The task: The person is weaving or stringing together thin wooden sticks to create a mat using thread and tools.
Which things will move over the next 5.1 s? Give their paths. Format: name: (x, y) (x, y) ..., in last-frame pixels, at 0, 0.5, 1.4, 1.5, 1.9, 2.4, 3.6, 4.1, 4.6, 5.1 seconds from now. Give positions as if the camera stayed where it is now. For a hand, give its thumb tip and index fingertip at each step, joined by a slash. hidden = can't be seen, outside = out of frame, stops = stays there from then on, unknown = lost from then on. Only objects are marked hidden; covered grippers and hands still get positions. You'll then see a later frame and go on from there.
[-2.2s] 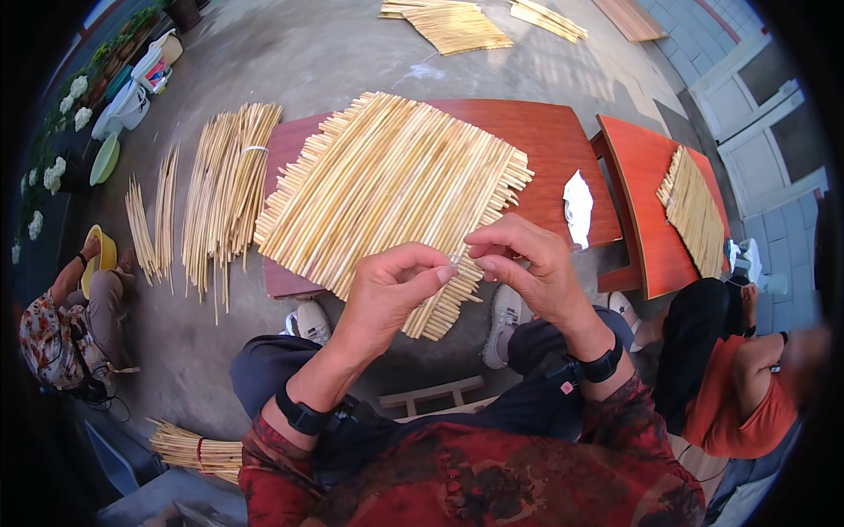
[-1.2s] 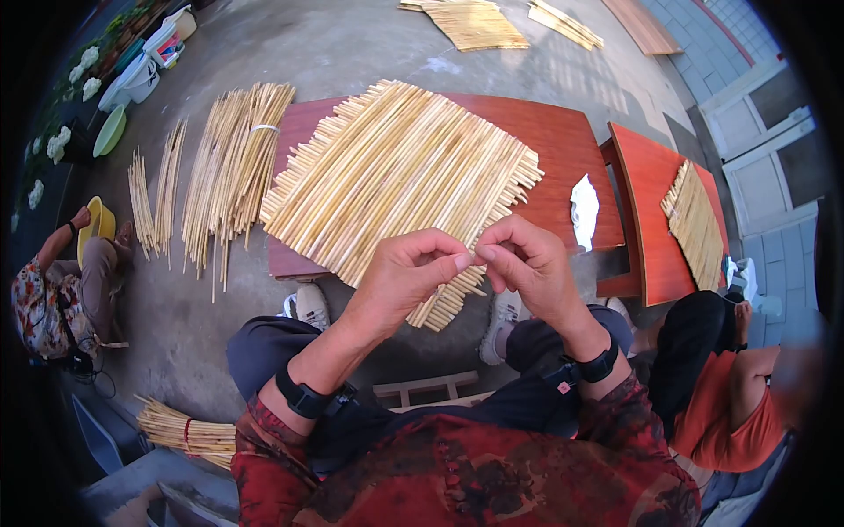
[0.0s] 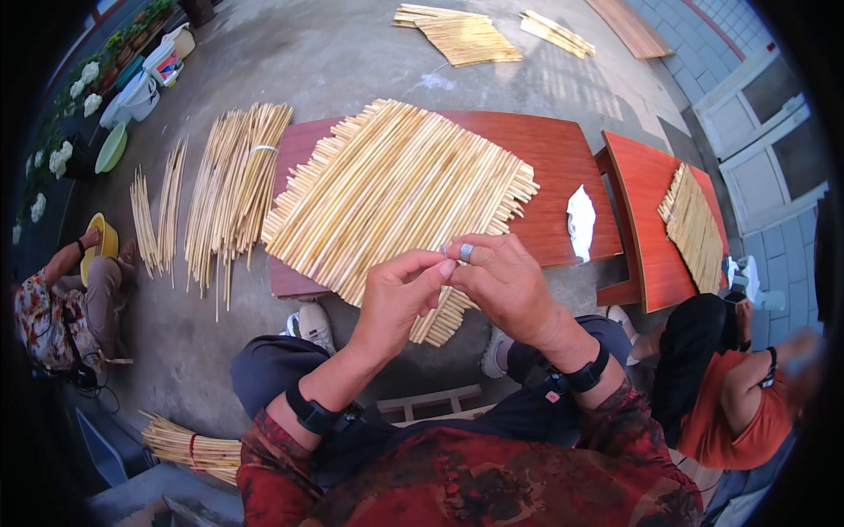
thin pale thread: (450, 258) (458, 259) (462, 269) (461, 269) (462, 267) (452, 270) (455, 274) (459, 280) (461, 285) (461, 288)
left hand: (446, 266)/(451, 265) (447, 269)/(455, 268) (452, 282)/(452, 278) (452, 281)/(452, 277) (454, 281)/(455, 277) (449, 275)/(448, 275) (447, 276)/(452, 271) (454, 284)/(458, 276) (454, 286)/(462, 283) (456, 286)/(463, 285)
right hand: (460, 285)/(458, 273) (473, 272)/(468, 266) (480, 262)/(472, 246) (473, 272)/(472, 250) (471, 272)/(472, 252) (465, 275)/(470, 263) (467, 276)/(456, 267) (468, 280)/(460, 274) (473, 285)/(464, 274) (471, 288)/(463, 277)

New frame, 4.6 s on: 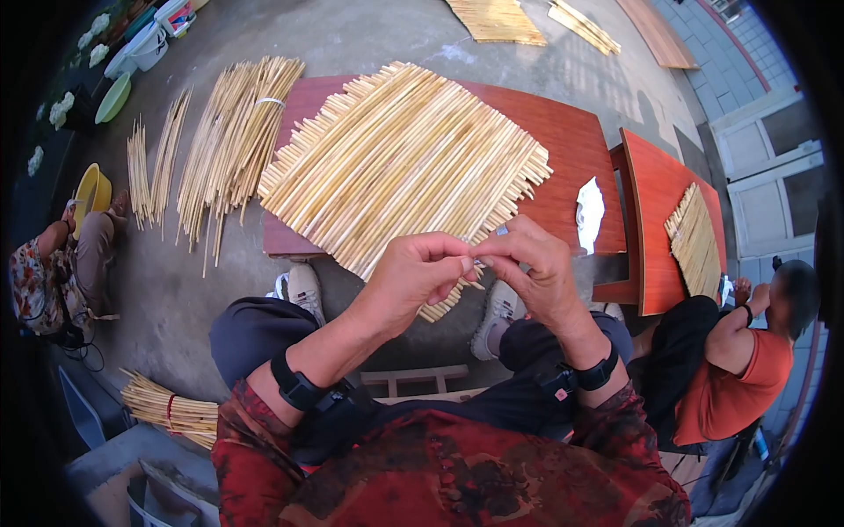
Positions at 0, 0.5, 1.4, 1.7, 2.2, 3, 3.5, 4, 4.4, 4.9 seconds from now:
thin pale thread: (475, 261) (475, 264) (474, 268) (479, 267) (486, 276) (487, 280) (485, 275) (477, 262) stops
left hand: (468, 261)/(476, 259) (469, 261)/(476, 261) (470, 270)/(476, 266) (471, 273)/(480, 266) (483, 277)/(488, 272) (478, 283)/(485, 282) (480, 275)/(485, 273) (471, 263)/(478, 262) (468, 261)/(474, 260) (464, 257)/(473, 258)
right hand: (487, 263)/(481, 248) (485, 265)/(479, 251) (484, 264)/(482, 254) (486, 262)/(486, 255) (492, 269)/(492, 262) (493, 276)/(495, 269) (492, 269)/(491, 261) (487, 269)/(489, 265) (491, 266)/(491, 263) (497, 253)/(495, 250)

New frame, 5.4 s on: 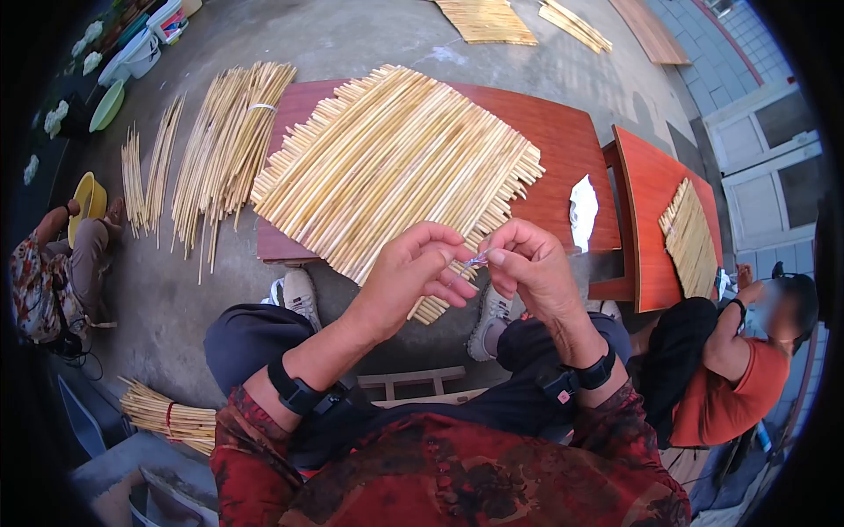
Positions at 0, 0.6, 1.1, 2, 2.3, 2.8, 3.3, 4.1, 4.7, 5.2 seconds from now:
thin pale thread: (476, 261) (483, 269) (488, 273) (468, 301) (464, 309) (461, 313) (447, 386) (478, 338) (477, 286) (444, 240)
left hand: (454, 255)/(467, 248) (474, 275)/(477, 274) (478, 280)/(479, 276) (450, 304)/(453, 294) (451, 317)/(452, 305) (452, 320)/(452, 314) (445, 392)/(445, 388) (472, 345)/(473, 343) (475, 290)/(475, 288) (437, 243)/(436, 244)
right hand: (491, 254)/(491, 253) (494, 259)/(494, 260) (495, 264)/(494, 257) (497, 290)/(477, 277) (478, 313)/(471, 307) (475, 305)/(472, 300) (452, 383)/(452, 378) (482, 333)/(482, 331) (483, 285)/(483, 285) (459, 244)/(458, 234)

